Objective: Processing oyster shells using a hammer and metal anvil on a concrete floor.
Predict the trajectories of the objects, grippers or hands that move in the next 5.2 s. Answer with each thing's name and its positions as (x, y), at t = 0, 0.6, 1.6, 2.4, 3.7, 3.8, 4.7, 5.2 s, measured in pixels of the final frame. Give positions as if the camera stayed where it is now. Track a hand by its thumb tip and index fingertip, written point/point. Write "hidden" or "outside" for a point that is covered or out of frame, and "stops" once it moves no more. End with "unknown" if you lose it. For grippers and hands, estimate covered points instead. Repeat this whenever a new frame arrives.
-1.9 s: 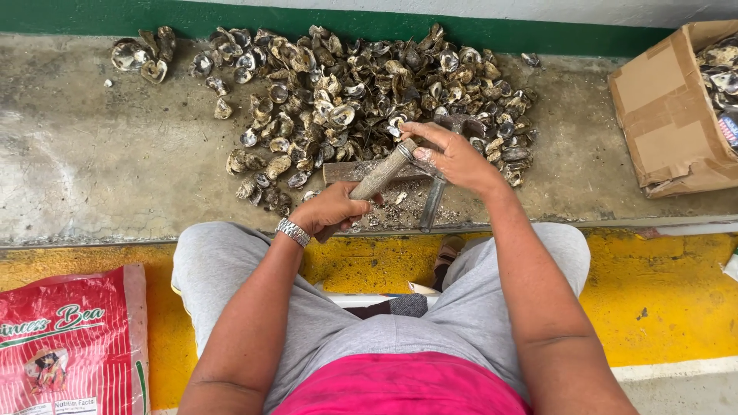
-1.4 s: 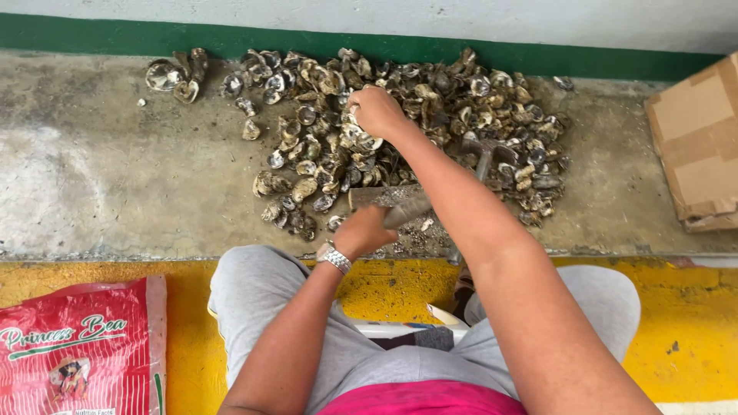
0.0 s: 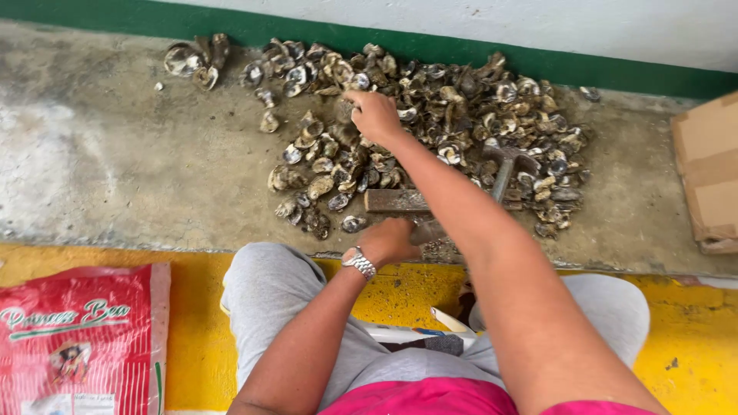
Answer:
wire-wrapped wooden punch tool: (422, 233) (372, 183) (386, 203) (391, 206) (395, 203) (397, 199) (390, 199) (396, 195)
metal claw hammer: (500, 184) (500, 184) (511, 186) (454, 231) (459, 230) (472, 226) (489, 187) (488, 188)
oyster shell: hidden (429, 218) (448, 236) stops
left hand: (416, 253)/(409, 239) (364, 219)/(354, 203) (372, 230)/(365, 210) (370, 218)/(368, 217) (370, 217)/(367, 217) (371, 221)/(367, 220) (375, 226)/(371, 204) (376, 222)/(376, 198)
right hand: (356, 114)/(343, 100) (431, 203)/(419, 199) (498, 206)/(515, 174) (465, 271)/(468, 233) (471, 278)/(477, 241) (474, 281)/(488, 249) (481, 192)/(488, 188) (467, 181)/(479, 161)

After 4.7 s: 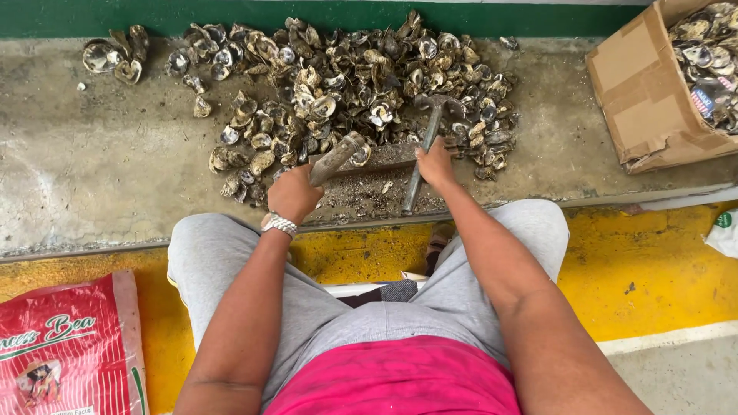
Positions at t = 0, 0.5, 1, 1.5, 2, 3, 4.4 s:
wire-wrapped wooden punch tool: (330, 163) (334, 157) (348, 149) (327, 138) (358, 170) (385, 157) (320, 134)
oyster shell: (361, 156) (361, 156) (402, 144) hidden hidden hidden hidden
left hand: (320, 190)/(313, 170) (319, 184)/(315, 162) (340, 182)/(331, 159) (325, 169)/(311, 151) (352, 192)/(348, 175) (364, 182)/(358, 163) (323, 169)/(307, 166)
right hand: (420, 150)/(427, 146) (401, 137)/(410, 118) (395, 146)/(396, 142) (562, 82)/(560, 76) (370, 119)/(360, 112) (244, 124)/(241, 119) (384, 149)/(379, 140)

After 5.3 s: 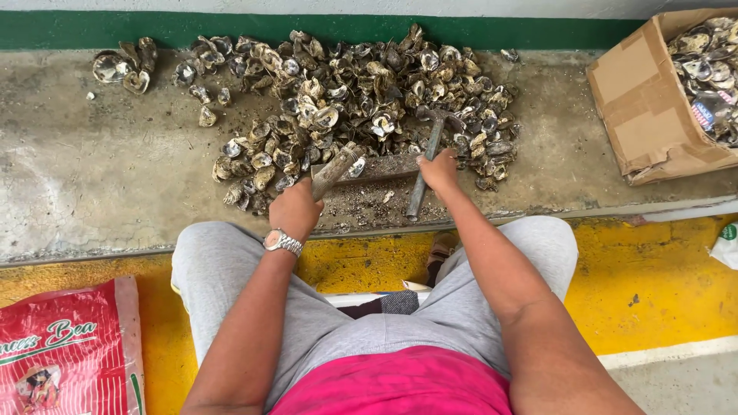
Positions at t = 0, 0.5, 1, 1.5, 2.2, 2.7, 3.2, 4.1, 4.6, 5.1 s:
wire-wrapped wooden punch tool: (331, 173) (334, 172) (335, 172) (337, 162) (341, 165) (336, 175) (337, 168) (361, 172) (381, 173) (331, 137)
metal claw hammer: (428, 156) (405, 177) (387, 178) (390, 169) (386, 173) (382, 189) (443, 151) (439, 156) stops
oyster shell: (356, 167) (356, 167) (356, 167) (356, 167) (356, 167) (356, 167) (356, 167) (386, 171) (386, 174) (387, 177)
left hand: (322, 204)/(307, 190) (315, 193)/(308, 192) (314, 191)/(309, 192) (313, 188)/(312, 189) (316, 190)/(314, 192) (316, 190)/(314, 191) (326, 195)/(314, 185) (350, 199)/(334, 189) (374, 204)/(359, 188) (337, 166)/(319, 165)
right hand: (421, 159)/(443, 153) (414, 211)/(413, 160) (402, 220)/(398, 177) (399, 219)/(400, 181) (397, 225)/(399, 182) (405, 221)/(397, 174) (439, 147)/(441, 139) (389, 167)/(388, 146) (403, 165)/(398, 149) (398, 176)/(392, 167)

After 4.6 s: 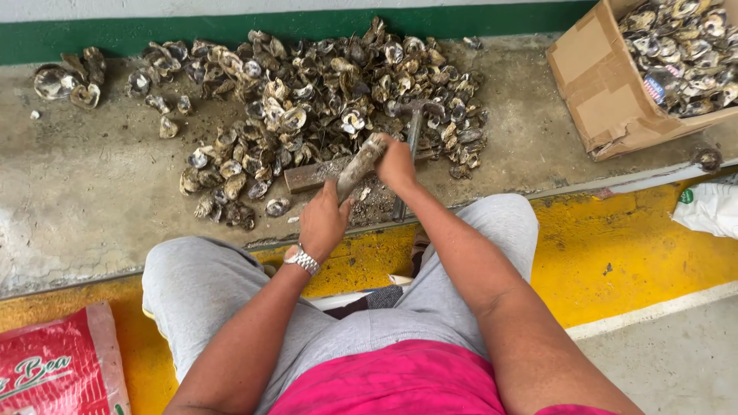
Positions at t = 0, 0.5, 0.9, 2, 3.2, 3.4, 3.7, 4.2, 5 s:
wire-wrapped wooden punch tool: (355, 171) (300, 139) (308, 143) (240, 118) (241, 111) (241, 113) (246, 113) (247, 112) (319, 172)
large tan oyster shell: hidden hidden hidden hidden (296, 94) (321, 86) (368, 88) stops
left hand: (350, 202)/(335, 188) (309, 167)/(291, 167) (316, 171)/(298, 170) (255, 145)/(237, 143) (257, 139)/(242, 139) (259, 140)/(246, 141) (262, 140)/(249, 140) (263, 140)/(248, 141) (318, 196)/(302, 199)
right hand: (377, 160)/(371, 146) (372, 172)/(366, 163) (485, 86)/(480, 83) (314, 133)/(312, 111) (309, 105)/(308, 96) (336, 101)/(335, 96) (318, 117)/(316, 107) (307, 121)/(306, 116) (402, 157)/(410, 138)

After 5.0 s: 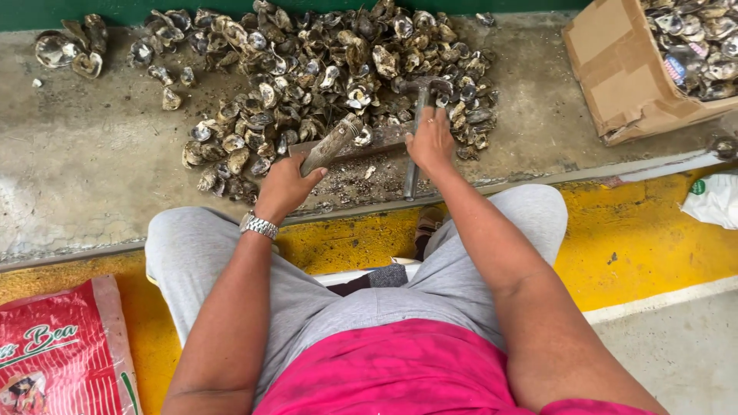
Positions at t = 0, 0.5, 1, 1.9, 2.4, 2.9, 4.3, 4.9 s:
metal claw hammer: (417, 129) (422, 112) (415, 152) (394, 165) (404, 159) (381, 168) (404, 136) (409, 125)
left hand: (326, 172)/(309, 175) (328, 176)/(308, 176) (327, 173)/(307, 159) (326, 174)/(305, 176) (331, 172)/(310, 169) (332, 175)/(311, 174) (326, 175)/(309, 155) (327, 171)/(311, 158)
right hand: (411, 136)/(419, 116) (417, 130)/(414, 126) (413, 177)/(421, 144) (394, 188)/(398, 155) (401, 194)/(414, 163) (394, 201)/(409, 170) (401, 141)/(408, 148) (365, 137)/(361, 130)

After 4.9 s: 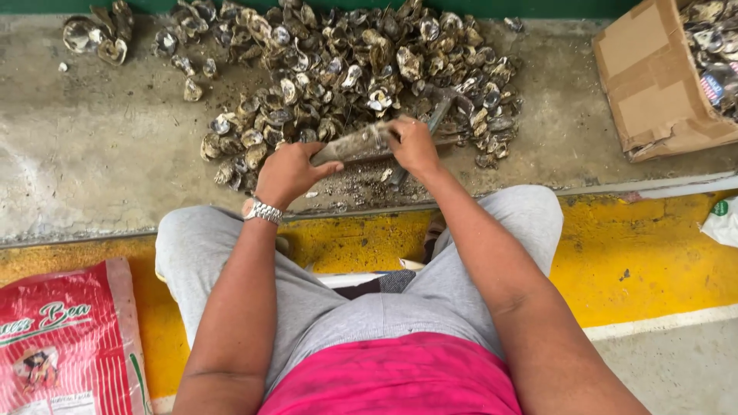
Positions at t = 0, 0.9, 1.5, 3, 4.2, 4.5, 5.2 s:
wire-wrapped wooden punch tool: (346, 148) (308, 108) (278, 84) (275, 78) (339, 146) (346, 148) (351, 150)
metal claw hammer: (430, 127) (430, 127) (430, 127) (430, 127) (430, 127) (423, 135) (453, 108)
oyster shell: (390, 135) (482, 90) hidden hidden hidden hidden hidden
left hand: (342, 171)/(326, 156) (316, 132)/(292, 131) (288, 110)/(270, 114) (286, 102)/(268, 104) (340, 171)/(320, 166) (347, 173)/(325, 166) (352, 171)/(332, 169)
right hand: (382, 138)/(378, 131) (477, 85)/(475, 76) (386, 109)/(378, 104) (307, 106)/(306, 93) (401, 152)/(389, 124) (391, 145)/(397, 120) (438, 132)/(447, 113)

